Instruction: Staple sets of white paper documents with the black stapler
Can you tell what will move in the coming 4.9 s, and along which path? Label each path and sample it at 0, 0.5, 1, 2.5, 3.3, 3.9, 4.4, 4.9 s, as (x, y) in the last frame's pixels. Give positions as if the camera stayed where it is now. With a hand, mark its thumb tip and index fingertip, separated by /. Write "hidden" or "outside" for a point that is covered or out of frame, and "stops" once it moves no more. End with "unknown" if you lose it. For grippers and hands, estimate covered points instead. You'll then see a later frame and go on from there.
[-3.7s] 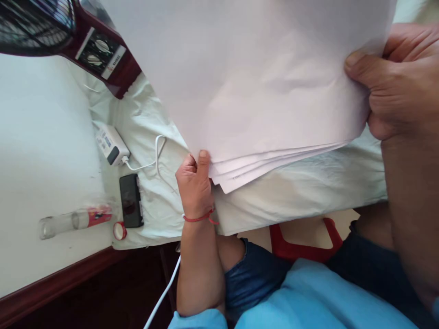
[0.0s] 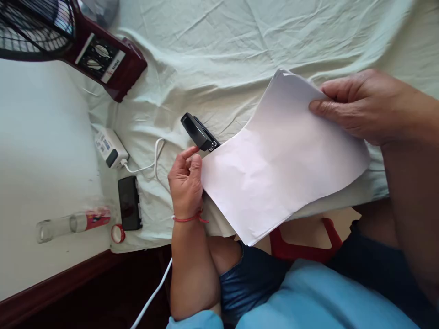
stack of white paper sheets: (281, 160) (289, 155) (286, 148) (287, 145) (289, 139) (288, 142) (288, 142) (285, 144)
left hand: (200, 154)/(201, 150) (210, 162)/(215, 163) (207, 159)/(205, 156) (205, 157)/(205, 161) (209, 152)/(205, 156) (207, 154)/(205, 153) stops

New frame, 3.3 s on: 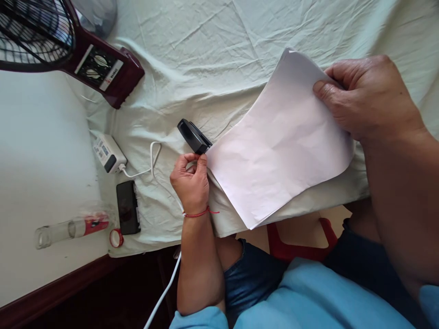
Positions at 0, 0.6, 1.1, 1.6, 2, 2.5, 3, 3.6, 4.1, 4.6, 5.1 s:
stack of white paper sheets: (280, 142) (280, 144) (280, 144) (277, 146) (278, 146) (280, 139) (289, 129) (286, 131) (291, 167) (238, 123) (239, 114)
black stapler: (194, 137) (194, 137) (194, 137) (194, 137) (194, 137) (194, 137) (194, 137) (189, 135) (177, 143) stops
left hand: (205, 156)/(202, 159) (203, 158)/(201, 157) (200, 156)/(202, 156) (202, 159)/(204, 158) (207, 160)/(205, 161) (210, 156)/(209, 157) (203, 148)/(192, 136) (204, 149)/(207, 143) (178, 144)/(178, 143) (194, 159)/(200, 165) (197, 154)/(196, 164)
right hand: (319, 89)/(315, 103) (319, 88)/(312, 103) (317, 90)/(310, 101) (319, 92)/(313, 99) (317, 90)/(307, 88) (322, 84)/(313, 84) (326, 82)/(324, 85) (321, 83)/(321, 81) (297, 118)/(306, 107) (297, 81)/(306, 65) (299, 91)/(301, 81)

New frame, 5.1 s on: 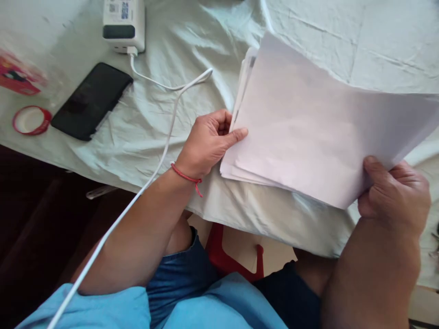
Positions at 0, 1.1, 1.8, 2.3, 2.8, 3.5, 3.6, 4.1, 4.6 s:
stack of white paper sheets: (319, 133) (330, 123) (336, 126) (338, 126) (333, 129) (331, 145) (331, 145) (318, 159) (312, 159)
left hand: (255, 129)/(239, 134) (255, 132)/(233, 148) (260, 158)/(247, 154) (255, 110)/(235, 141) (240, 103)/(232, 129) (251, 160)/(245, 171) (250, 163)/(243, 176) (241, 177)/(234, 180) (261, 134)/(246, 160)
right hand: (365, 158)/(367, 151) (383, 158)/(391, 153) (391, 160)/(400, 154) (388, 157)/(391, 156) (383, 157)/(384, 152) (378, 159)/(379, 161) (377, 159)/(379, 161) (364, 165)/(365, 157) (362, 164)/(362, 155)

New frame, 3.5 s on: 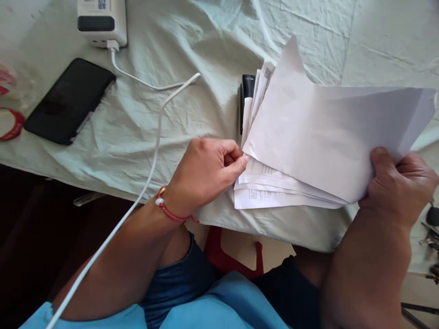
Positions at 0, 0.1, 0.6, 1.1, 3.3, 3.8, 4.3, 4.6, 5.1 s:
stack of white paper sheets: (326, 142) (325, 142) (313, 156) (307, 156) (317, 147) (299, 184) (300, 176) stops
left hand: (246, 159)/(240, 171) (245, 162)/(238, 176) (236, 177)/(229, 181) (254, 133)/(241, 160) unknown
right hand: (371, 154)/(372, 155) (370, 154)/(372, 156) (358, 160)/(358, 152) (356, 159)/(356, 150) (377, 156)/(385, 155) (345, 166)/(348, 162) (349, 160)/(350, 156) (347, 161)/(348, 159) (353, 158)/(355, 156)

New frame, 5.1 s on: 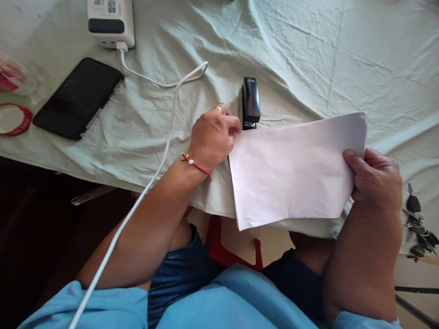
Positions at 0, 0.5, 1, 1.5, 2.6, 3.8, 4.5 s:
left hand: (229, 129)/(241, 133) (237, 138)/(239, 137) (236, 141)/(234, 139) (235, 129)/(237, 130) (232, 135)/(235, 141) (244, 129)/(249, 132) (241, 123)/(244, 124)

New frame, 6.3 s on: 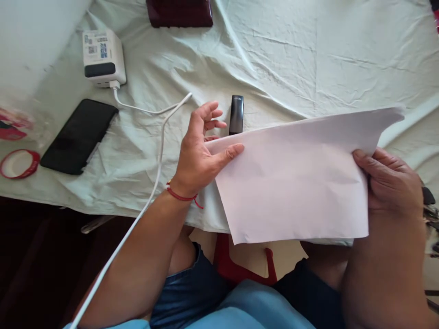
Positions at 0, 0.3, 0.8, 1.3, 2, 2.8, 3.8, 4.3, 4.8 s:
stack of white paper sheets: (296, 181) (297, 156) (285, 148) (291, 144) (301, 134) (295, 137) (287, 151) (281, 165) (280, 168)
left hand: (239, 140)/(221, 104) (238, 143)/(227, 143) (228, 134)/(222, 141) (236, 128)/(224, 134) (243, 135)/(230, 146) (236, 123)/(221, 142) (230, 122)/(217, 111) (226, 118)/(223, 123) (220, 124)/(221, 125)
right hand: (348, 153)/(350, 142) (355, 145)/(362, 135) (339, 147)/(346, 143) (342, 148)/(349, 138) (352, 142)/(359, 141) (346, 145)/(351, 140) (334, 148)/(336, 143) (326, 153)/(326, 149) (324, 154)/(323, 151)

